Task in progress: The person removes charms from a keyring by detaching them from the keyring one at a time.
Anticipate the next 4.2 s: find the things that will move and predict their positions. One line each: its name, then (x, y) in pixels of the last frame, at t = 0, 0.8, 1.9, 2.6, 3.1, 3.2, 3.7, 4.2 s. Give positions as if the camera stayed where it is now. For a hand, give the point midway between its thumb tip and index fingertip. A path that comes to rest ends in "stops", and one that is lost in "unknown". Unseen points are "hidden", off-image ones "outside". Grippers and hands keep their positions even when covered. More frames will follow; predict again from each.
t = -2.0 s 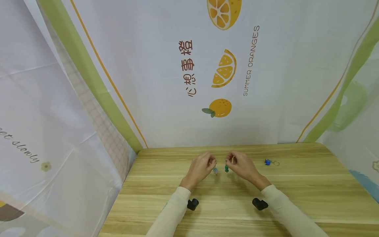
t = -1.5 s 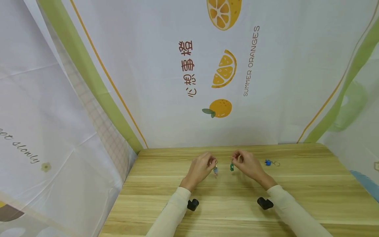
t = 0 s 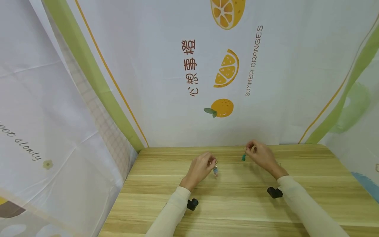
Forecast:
green keychain charm: (244, 157) (251, 154) (263, 154) (266, 156) (270, 157) stops
right hand: (245, 149) (253, 146) (264, 146) (271, 148) (278, 152) (279, 153) (283, 158) (281, 158)

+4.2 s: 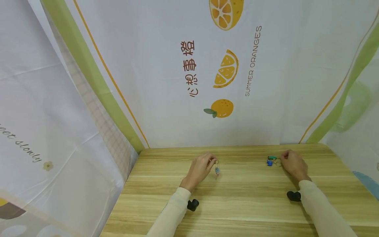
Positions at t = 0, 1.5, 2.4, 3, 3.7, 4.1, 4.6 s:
pale blue and pink figure charm: (217, 171) (218, 171) (224, 170) stops
right hand: (281, 158) (217, 167) (221, 165) (222, 165) (221, 164) stops

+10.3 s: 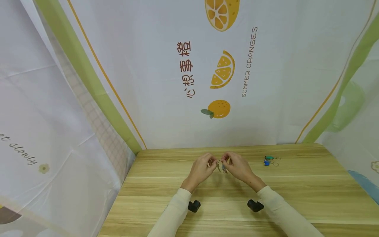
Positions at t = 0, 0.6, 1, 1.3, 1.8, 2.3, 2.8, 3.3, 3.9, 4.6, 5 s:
pale blue and pink figure charm: (224, 168) (224, 167) (223, 168) (224, 168) (230, 165) (232, 162) (237, 160) (244, 157) (248, 154) (257, 152) (261, 151)
metal keyring with key: (218, 165) (219, 164) (218, 164) (218, 165) (215, 164) (214, 165) (213, 165) (211, 165) (208, 164) (203, 162) (201, 163)
left hand: (214, 163) (214, 162) (216, 162) (215, 163) (212, 161) (211, 162) (210, 162) (208, 161) (205, 160) (200, 159) (198, 160)
right hand: (219, 161) (219, 160) (219, 161) (219, 161) (226, 158) (229, 156) (234, 154) (239, 151) (245, 147) (253, 145) (257, 144)

